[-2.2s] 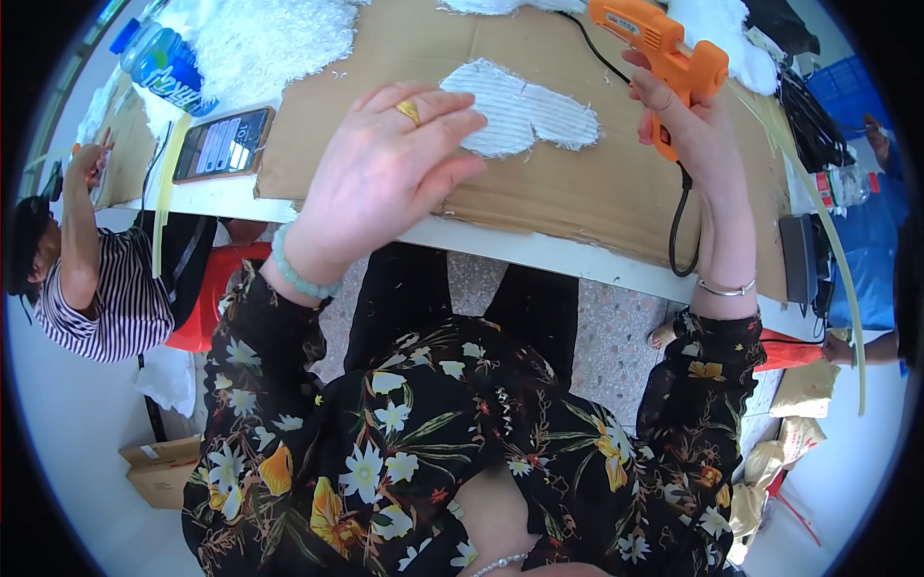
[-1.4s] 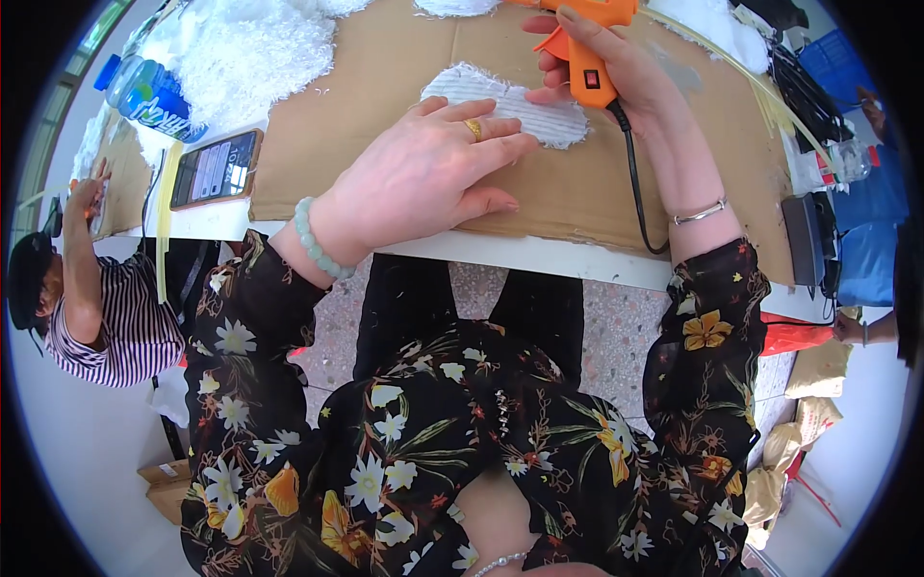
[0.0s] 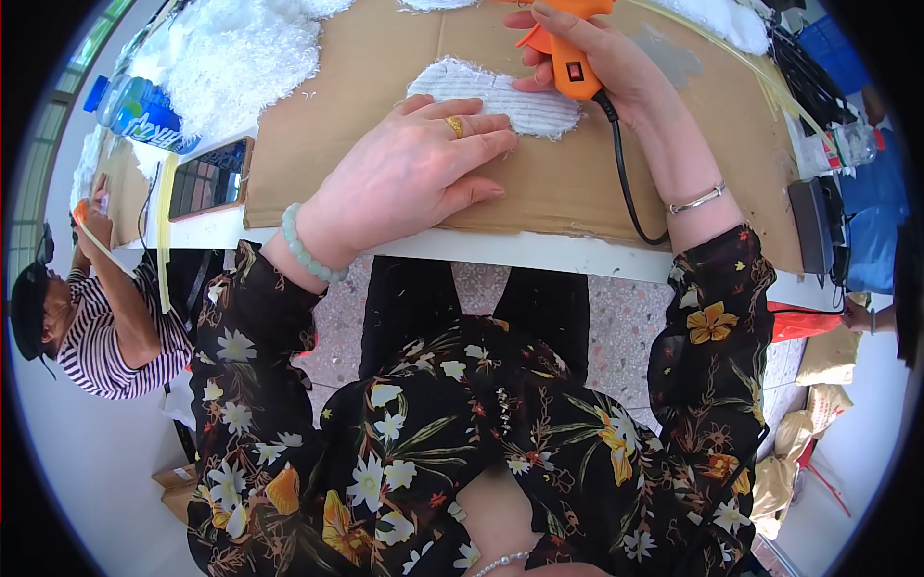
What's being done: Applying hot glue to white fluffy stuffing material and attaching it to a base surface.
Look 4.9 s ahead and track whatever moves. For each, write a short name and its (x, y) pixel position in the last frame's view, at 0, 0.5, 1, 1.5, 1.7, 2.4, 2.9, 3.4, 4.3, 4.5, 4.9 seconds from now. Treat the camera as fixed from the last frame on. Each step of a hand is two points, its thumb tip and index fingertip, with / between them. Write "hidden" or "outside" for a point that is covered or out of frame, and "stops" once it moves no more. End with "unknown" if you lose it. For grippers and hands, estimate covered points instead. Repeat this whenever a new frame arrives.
orange hot glue gun: hidden (603, 15) (631, 27) (618, 31) (618, 33) (618, 30) (616, 32) (617, 32) (616, 34) (624, 32) (608, 36)

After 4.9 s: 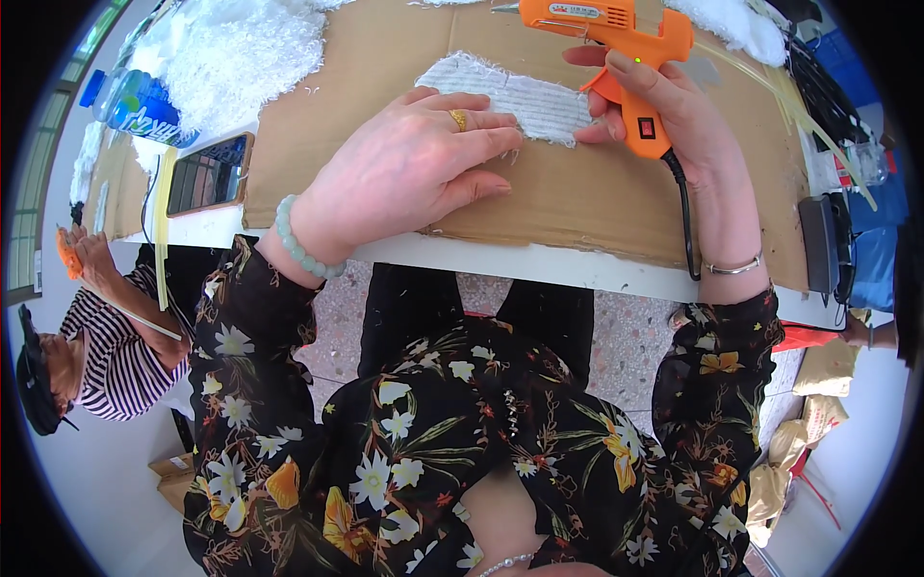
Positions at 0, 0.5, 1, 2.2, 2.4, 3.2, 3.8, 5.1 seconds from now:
orange hot glue gun: (630, 42) (613, 47) (597, 52) (579, 5) (577, 5) outside (591, 54) (591, 57)
left hand: (502, 182)/(508, 138) (499, 182)/(509, 140) (499, 183)/(506, 141) (508, 184)/(504, 145) (508, 182)/(504, 147) (515, 183)/(508, 146) (516, 176)/(507, 146) (517, 174)/(498, 154)
right hand: (612, 48)/(578, 49) (594, 64)/(553, 62) (582, 67)/(539, 65) (556, 12)/(529, 21) (555, 15)/(528, 21) outside (571, 89)/(571, 91) (577, 95)/(588, 92)

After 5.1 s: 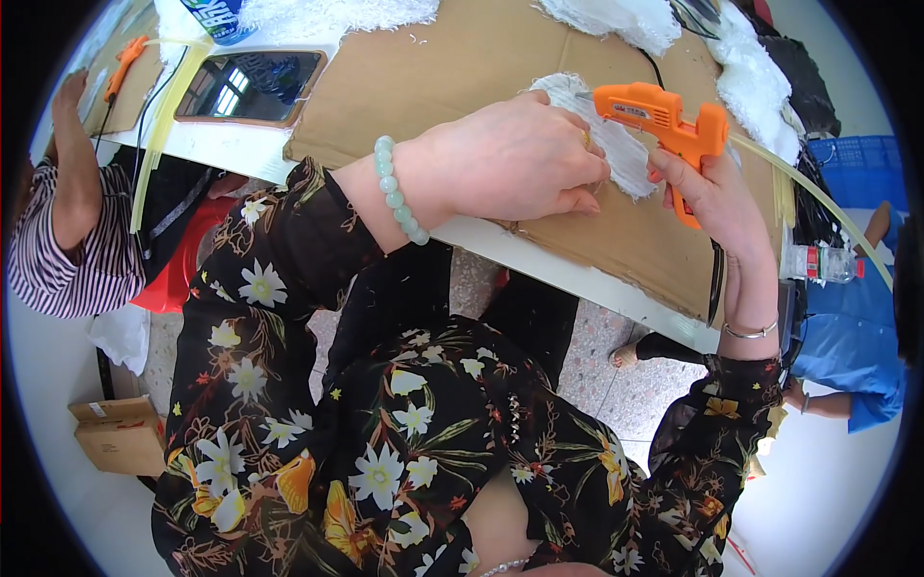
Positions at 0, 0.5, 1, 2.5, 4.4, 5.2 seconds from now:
orange hot glue gun: (674, 128) (684, 137) (691, 145) (690, 135) (693, 129) hidden
left hand: (590, 200)/(574, 176) (589, 198)/(574, 173) (590, 196)/(574, 171) (581, 196)/(589, 166) (554, 89)/(583, 110) (525, 68)/(557, 80)
right hand: (655, 154)/(656, 152) (664, 162)/(666, 154) (670, 170)/(675, 173) (673, 161)/(677, 162) (690, 121)/(647, 117) unknown

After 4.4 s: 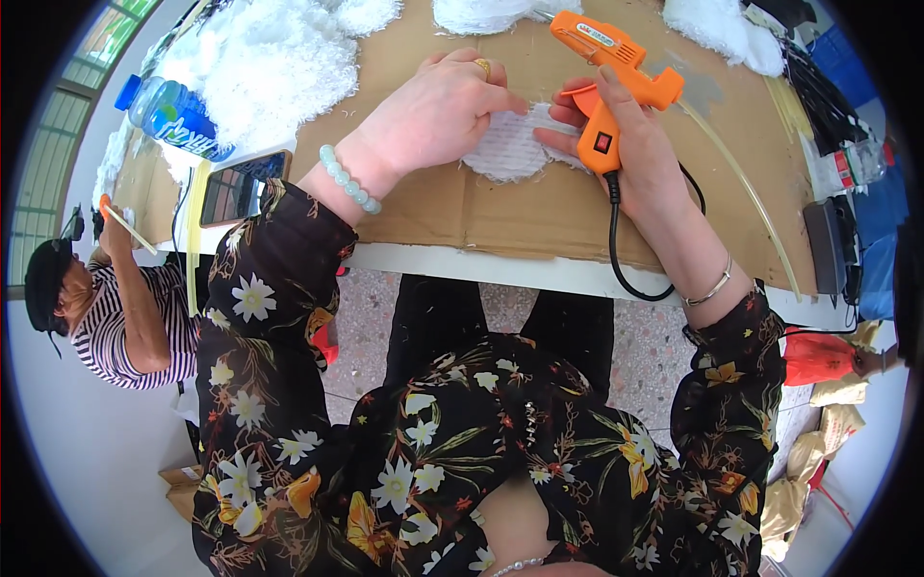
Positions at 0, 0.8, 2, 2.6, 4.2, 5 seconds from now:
orange hot glue gun: (621, 75) hidden (652, 135) (648, 129) (691, 138) (707, 142)
white ribbed fluffy fabric piece: (524, 141) (515, 139) (541, 139) (542, 143) (548, 141) (550, 139)
left hand: (477, 104)/(518, 109) (442, 98)/(479, 93) (517, 116)/(529, 95) (517, 113)/(535, 95) (517, 113)/(567, 84) (518, 109)/(573, 84)

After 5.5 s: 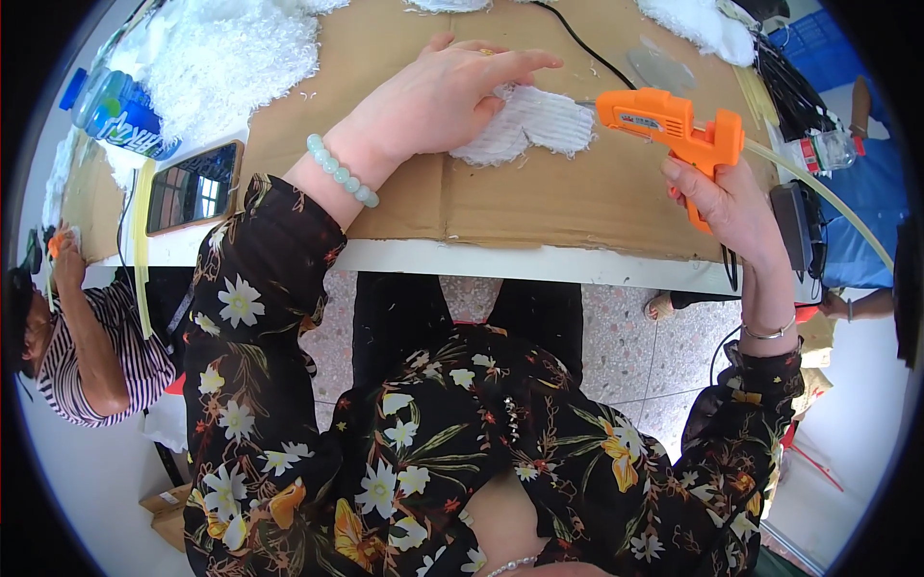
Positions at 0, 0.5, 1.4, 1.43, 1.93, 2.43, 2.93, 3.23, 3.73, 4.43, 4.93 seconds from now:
orange hot glue gun: (687, 134) (685, 84) (662, 88) (664, 89) (677, 91) (678, 90) (690, 101) (679, 100) (668, 98) (671, 97) (674, 91)
left hand: (489, 94)/(554, 62) (507, 90)/(551, 49) (511, 105)/(556, 100) (509, 105)/(554, 100) (536, 87)/(555, 63) (549, 90)/(574, 70) (542, 82)/(552, 64) (552, 78)/(555, 55) (552, 73)/(551, 52) (555, 80)/(560, 62) (556, 79)/(564, 62)
right hand: (670, 164)/(675, 165) (674, 81)/(634, 93) (653, 80)/(615, 89) (655, 80)/(616, 89) (667, 85)/(624, 89) (668, 82)/(624, 85) (679, 87)/(635, 82) (666, 88)/(623, 83) (653, 86)/(611, 88) (657, 87)/(617, 88) (659, 80)/(617, 78)

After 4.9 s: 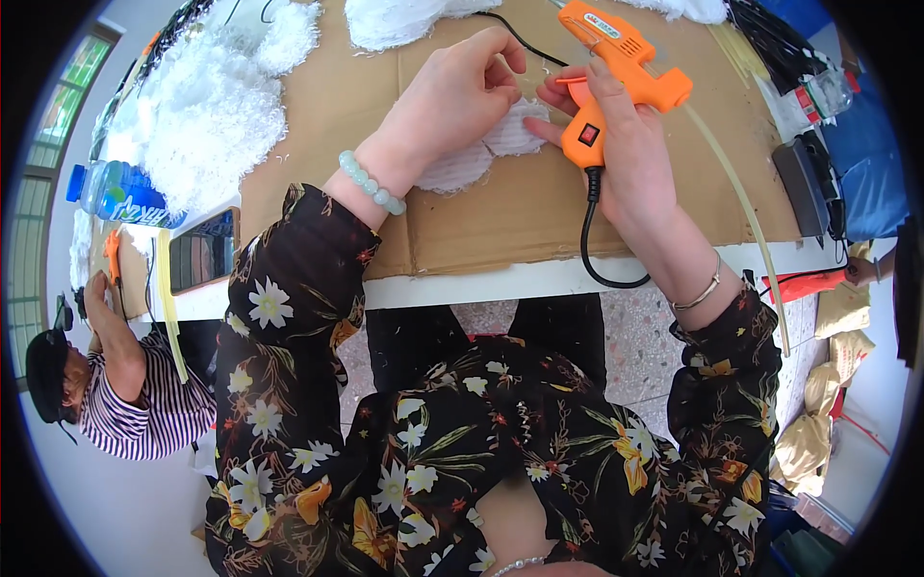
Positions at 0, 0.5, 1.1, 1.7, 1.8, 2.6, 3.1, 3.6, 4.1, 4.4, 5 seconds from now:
orange hot glue gun: (622, 68) (619, 67) (614, 68) (612, 70) (613, 71) (608, 69) (607, 69) (608, 62) (656, 31) (582, 45) (601, 40)
white ribbed fluffy fabric piece: (482, 146) (489, 151) (496, 143) (500, 142) (501, 144) (486, 142) (461, 112) (461, 108) (486, 125) (476, 134) (489, 121)
left hand: (508, 87)/(512, 68) (509, 106)/(526, 89) (481, 99)/(521, 83) (482, 103)/(524, 82) (483, 106)/(524, 82) (472, 91)/(516, 57) (349, 61)/(362, 41) (400, 147)/(414, 128) (470, 176)/(462, 167) (437, 142)/(424, 106) (416, 132)/(418, 117)
right hand: (601, 61)/(564, 71) (602, 61)/(562, 72) (593, 61)/(558, 73) (592, 62)/(556, 74) (592, 64)/(557, 76) (587, 63)/(552, 75) (584, 61)/(554, 74) (588, 57)/(559, 71) (632, 27)/(601, 32) (564, 46)/(537, 61) (577, 39)/(546, 56)

